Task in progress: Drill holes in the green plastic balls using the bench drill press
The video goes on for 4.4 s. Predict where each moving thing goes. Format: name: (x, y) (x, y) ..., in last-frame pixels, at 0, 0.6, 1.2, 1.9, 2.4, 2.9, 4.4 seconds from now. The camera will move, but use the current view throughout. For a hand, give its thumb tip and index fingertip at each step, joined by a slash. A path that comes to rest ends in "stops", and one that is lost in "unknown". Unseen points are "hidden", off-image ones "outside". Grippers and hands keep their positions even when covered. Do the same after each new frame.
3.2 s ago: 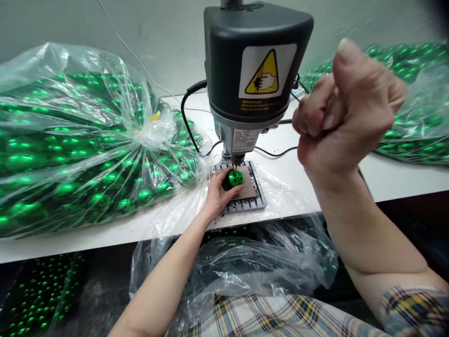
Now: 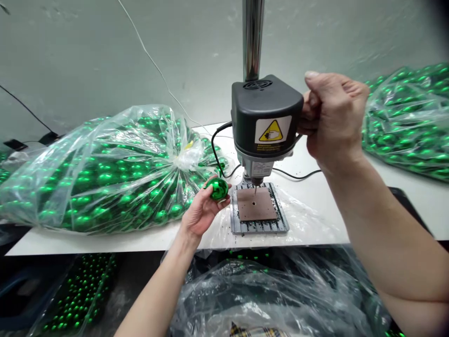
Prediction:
shiny green plastic ball: (218, 189) (233, 200) (238, 191) (249, 194) (253, 195) (257, 198) (257, 198)
metal drill press lever: (300, 134) (303, 133) (304, 133) (303, 134) (304, 134) (304, 135) (304, 164)
left hand: (212, 183)/(220, 180) (225, 188)/(232, 186) (238, 188)/(233, 182) (254, 201)/(246, 184) (258, 204)/(252, 186) (265, 205)/(255, 190) (265, 204)/(254, 192)
right hand: (305, 77)/(320, 109) (305, 75)/(319, 105) (316, 48)/(318, 104) (311, 68)/(324, 101) (307, 60)/(325, 100) (310, 57)/(324, 101) (314, 160)/(327, 188)

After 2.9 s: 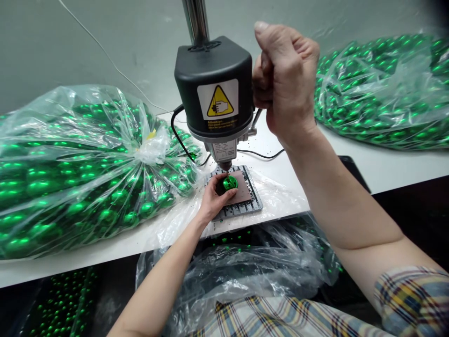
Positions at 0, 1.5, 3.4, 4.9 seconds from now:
metal drill press lever: (260, 110) (261, 142) (258, 109) (260, 110)
right hand: (252, 6)/(274, 68) (267, 137)/(286, 165) (257, 34)/(268, 71) (260, 23)/(270, 66)

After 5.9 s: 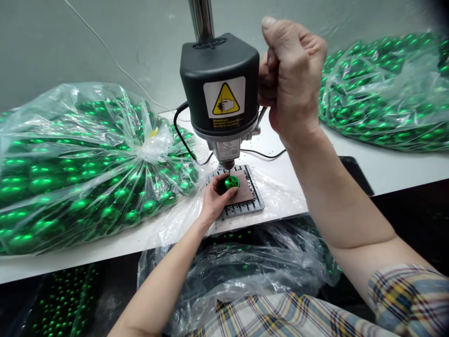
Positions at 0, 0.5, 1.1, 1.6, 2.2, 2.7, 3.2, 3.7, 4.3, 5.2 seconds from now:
shiny green plastic ball: (232, 184) (232, 184) (232, 183) (232, 184) (226, 260) hidden hidden hidden hidden hidden
shiny green plastic ball: hidden hidden hidden hidden hidden hidden (189, 183) (209, 181) (224, 180) (231, 183)
metal drill press lever: (265, 109) (267, 118) (267, 137) (265, 122) (263, 106) (263, 107) (263, 107) (264, 109) (264, 109) (267, 115)
left hand: (238, 189)/(229, 176) (240, 190)/(228, 177) (240, 191)/(228, 177) (239, 190)/(227, 178) (239, 263)/(240, 241) (195, 162)/(196, 156) (185, 175)/(185, 173) (205, 176)/(201, 174) (228, 183)/(216, 175) (239, 189)/(228, 178)
right hand: (267, 20)/(279, 64) (274, 37)/(289, 92) (283, 129)/(297, 161) unknown

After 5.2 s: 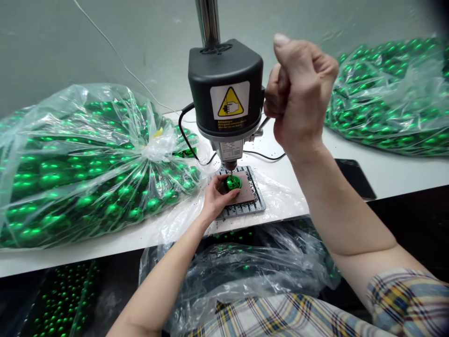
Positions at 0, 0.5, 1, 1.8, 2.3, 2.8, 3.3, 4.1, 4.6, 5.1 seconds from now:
shiny green plastic ball: (233, 183) (234, 183) (233, 183) (236, 254) hidden hidden hidden hidden hidden hidden
shiny green plastic ball: hidden hidden hidden hidden hidden hidden (184, 149) (216, 188) (228, 183) (233, 184)
metal drill press lever: (269, 117) (270, 136) (268, 128) (266, 115) (265, 114) (267, 115) (269, 117) (271, 116) stops
left hand: (241, 189)/(230, 178) (241, 190)/(230, 178) (241, 190)/(230, 178) (245, 275)/(243, 247) (190, 157)/(192, 156) unknown
right hand: (274, 31)/(290, 91) (286, 118)/(294, 157) unknown

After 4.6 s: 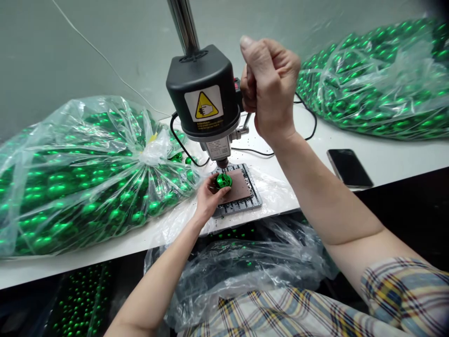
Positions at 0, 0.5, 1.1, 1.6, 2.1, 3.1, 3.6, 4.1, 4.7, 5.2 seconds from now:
shiny green plastic ball: hidden hidden hidden hidden hidden (182, 156) (207, 185) (221, 178) (225, 180) (225, 180)
metal drill press lever: (250, 113) (249, 115) (248, 136) (252, 144) (248, 118) (242, 111) (244, 113) stops
left hand: (230, 187)/(221, 174) (237, 189)/(226, 175) (237, 189)/(226, 175) (237, 189)/(226, 175) (234, 190)/(222, 179) (190, 161)/(185, 150) (200, 178)/(203, 174) (227, 184)/(218, 170) (233, 187)/(225, 172) (230, 183)/(223, 171)
right hand: (249, 2)/(257, 80) (238, 30)/(263, 89) (254, 125)/(274, 155) (258, 155)/(276, 170) (238, 35)/(258, 99) (231, 17)/(256, 85) (232, 11)/(257, 82) outside/(259, 81) outside/(260, 80) outside/(258, 80)

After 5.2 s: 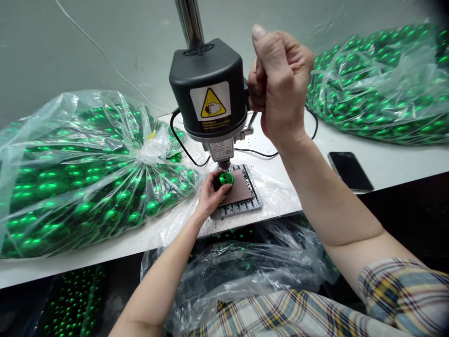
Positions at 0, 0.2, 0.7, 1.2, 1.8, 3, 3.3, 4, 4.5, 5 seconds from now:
shiny green plastic ball: hidden hidden hidden hidden hidden hidden hidden (193, 183) (207, 184) (218, 179)
metal drill press lever: (255, 112) (256, 113) (256, 121) (254, 132) (258, 141) (253, 111) (252, 110) (248, 111) (253, 107) (253, 109)
left hand: (231, 184)/(223, 172) (238, 190)/(229, 175) (238, 191)/(227, 175) (238, 191)/(227, 175) (238, 191)/(227, 176) (184, 165)/(190, 162) (184, 164)/(184, 161) (183, 175)/(196, 177) (200, 178)/(199, 179) (222, 182)/(212, 173)
right hand: outside/(270, 78) outside/(273, 75) (259, 27)/(276, 100) (264, 104)/(283, 144) (265, 146)/(282, 166) (248, 42)/(260, 74) (246, 37)/(262, 76) (240, 42)/(259, 81) (243, 4)/(260, 76) outside/(267, 72)

